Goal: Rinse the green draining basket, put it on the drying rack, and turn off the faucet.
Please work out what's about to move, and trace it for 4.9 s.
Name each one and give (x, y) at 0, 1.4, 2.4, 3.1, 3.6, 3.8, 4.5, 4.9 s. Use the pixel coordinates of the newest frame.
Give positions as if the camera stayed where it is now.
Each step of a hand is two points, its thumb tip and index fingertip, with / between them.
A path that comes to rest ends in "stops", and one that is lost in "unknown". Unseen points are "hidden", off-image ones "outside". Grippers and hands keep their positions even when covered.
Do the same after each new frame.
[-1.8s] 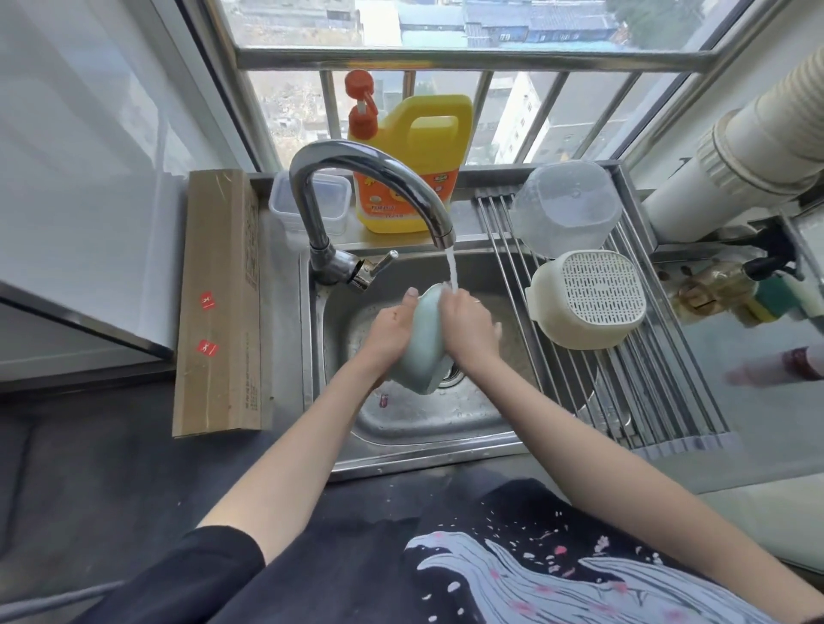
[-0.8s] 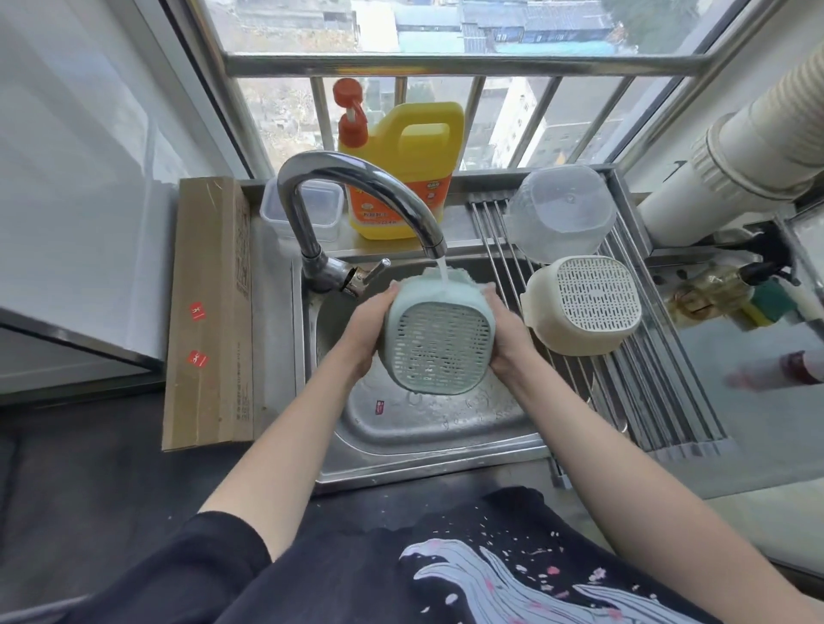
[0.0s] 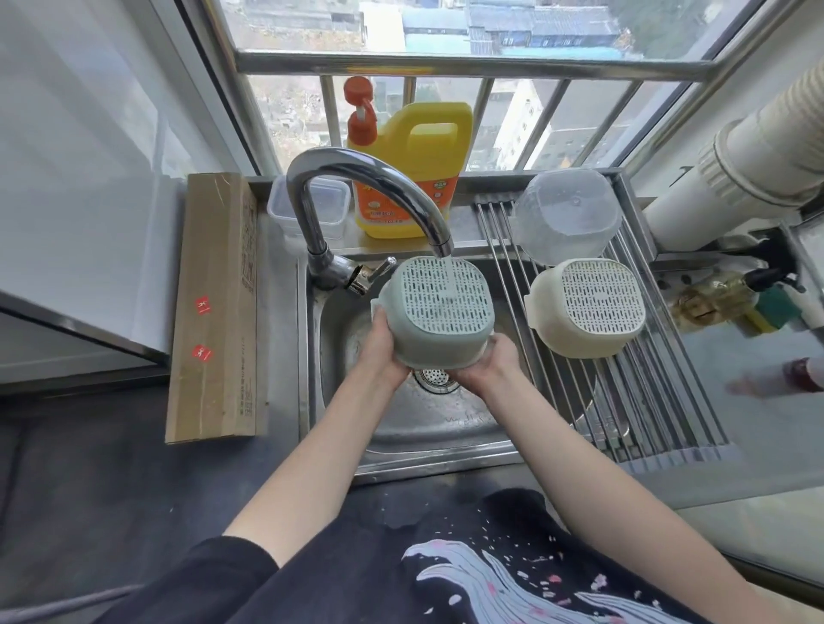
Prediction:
green draining basket: (436, 311) (438, 311) (453, 324) (442, 346) (467, 277) (466, 285) (488, 298) (474, 364)
left hand: (381, 303)/(418, 303) (417, 297)/(432, 304) (413, 338)/(414, 328) (397, 337)/(400, 320) (438, 300)/(423, 297) (445, 301)/(430, 299) (445, 303)/(450, 301) (427, 340)/(463, 294)
right hand: (486, 327)/(449, 315) (477, 315)/(460, 304) (453, 375)/(445, 371) (450, 351)/(452, 324) (434, 364)/(432, 340) (490, 333)/(478, 299) (526, 336)/(535, 312) (526, 346)/(490, 372)

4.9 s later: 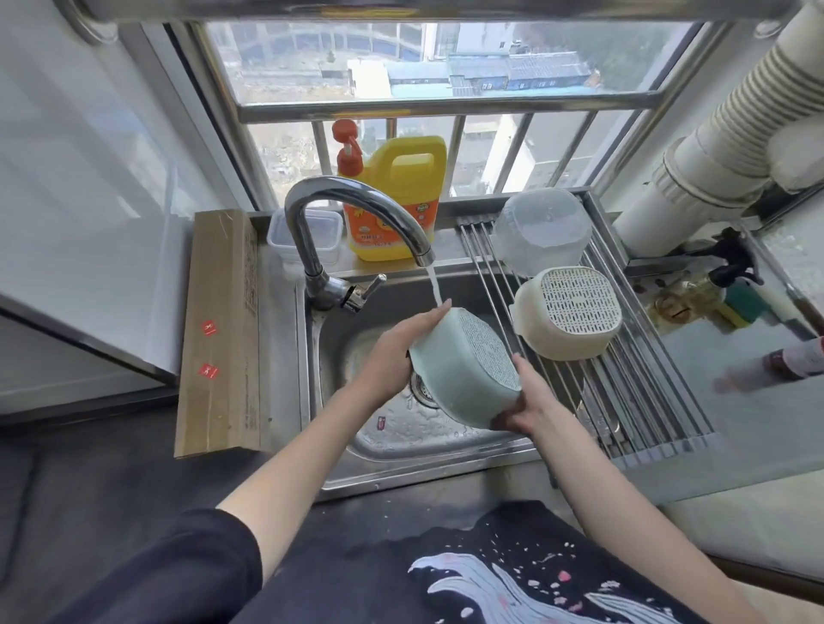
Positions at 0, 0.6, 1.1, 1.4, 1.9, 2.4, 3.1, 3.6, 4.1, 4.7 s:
green draining basket: (465, 368) (477, 382) (460, 388) (472, 370) (477, 370) (467, 335) (461, 336) (452, 359) (441, 353) (455, 370)
left hand: (419, 347)/(448, 301) (360, 269)/(398, 271) (348, 270)/(345, 254) (350, 264)/(386, 276) (399, 325)/(395, 325) (418, 311)/(418, 314) (414, 337)/(423, 318) (395, 333)/(402, 339) (388, 370)/(399, 373) (403, 351)/(415, 328)
right hand: (512, 349)/(480, 376) (522, 354)/(522, 392) (488, 356)/(512, 389) (516, 330)/(513, 368) (541, 323)/(523, 347) (529, 309)/(492, 322) (521, 315)/(492, 324) (518, 337)/(499, 339) (486, 377)/(484, 382) (501, 365)/(498, 369)

